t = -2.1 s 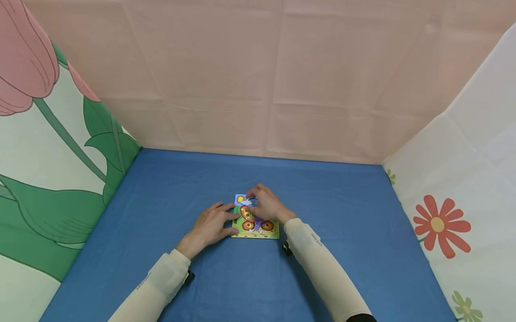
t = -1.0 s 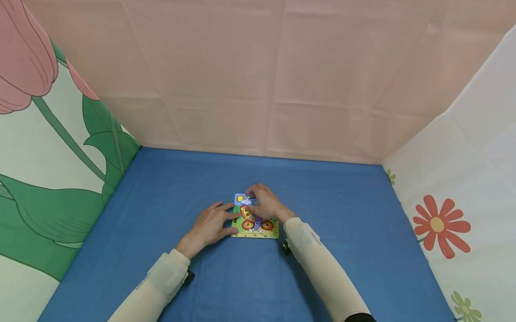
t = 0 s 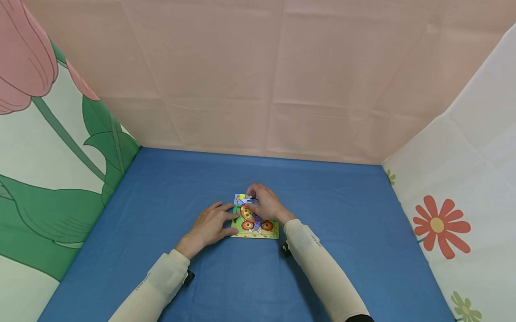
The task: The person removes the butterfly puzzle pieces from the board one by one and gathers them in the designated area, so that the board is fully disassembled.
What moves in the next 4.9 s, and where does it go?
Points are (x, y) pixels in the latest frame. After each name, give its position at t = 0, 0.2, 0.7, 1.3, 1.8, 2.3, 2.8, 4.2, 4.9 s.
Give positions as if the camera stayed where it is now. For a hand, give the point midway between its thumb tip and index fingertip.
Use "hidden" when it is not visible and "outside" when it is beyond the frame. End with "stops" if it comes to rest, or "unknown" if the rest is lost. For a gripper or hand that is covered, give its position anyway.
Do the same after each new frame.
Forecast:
sun and wing puzzle piece: (244, 200) (244, 200) (245, 200) (252, 197) (273, 197) (291, 197) stops
right hand: (242, 200) (243, 200) (246, 200) (253, 199) (273, 200) (292, 198) (295, 198) stops

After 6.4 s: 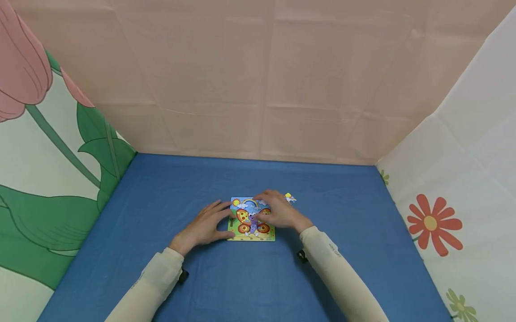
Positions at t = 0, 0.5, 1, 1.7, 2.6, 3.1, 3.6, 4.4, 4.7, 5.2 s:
right hand: (250, 208) (241, 209) (240, 211) (240, 211) (240, 210) (240, 210) (241, 207) (246, 204) stops

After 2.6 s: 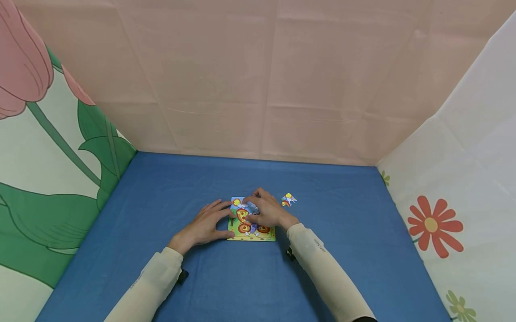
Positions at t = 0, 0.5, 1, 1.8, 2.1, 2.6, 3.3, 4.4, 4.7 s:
blue rainbow puzzle piece: (252, 206) (251, 205) (251, 204) (251, 204) (251, 204) (251, 204) (252, 204) (294, 202) (305, 201)
right hand: (240, 210) (240, 210) (241, 207) (246, 204) (247, 205) (248, 203) (252, 202) (296, 203) (306, 201)

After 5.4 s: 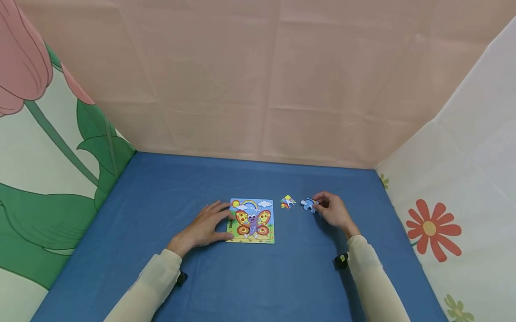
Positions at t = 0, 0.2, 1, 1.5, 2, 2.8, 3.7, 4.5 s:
right hand: (310, 203) (309, 203) (308, 203) (308, 201) (306, 198) (280, 203) (260, 208) (255, 212)

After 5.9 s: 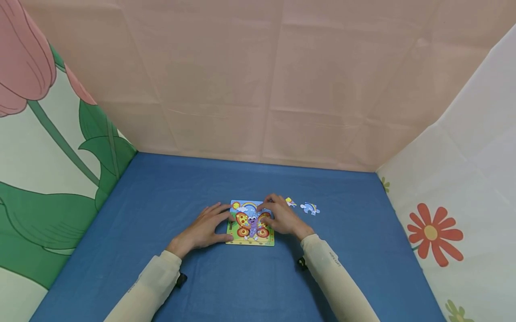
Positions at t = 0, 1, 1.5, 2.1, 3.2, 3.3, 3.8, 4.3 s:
cloud and wing puzzle piece: (265, 210) (265, 209) (264, 209) (264, 208) (308, 207) (311, 207) (325, 208) (330, 209)
right hand: (255, 216) (256, 211) (257, 208) (262, 205) (307, 203) (311, 203) (325, 203) (329, 204)

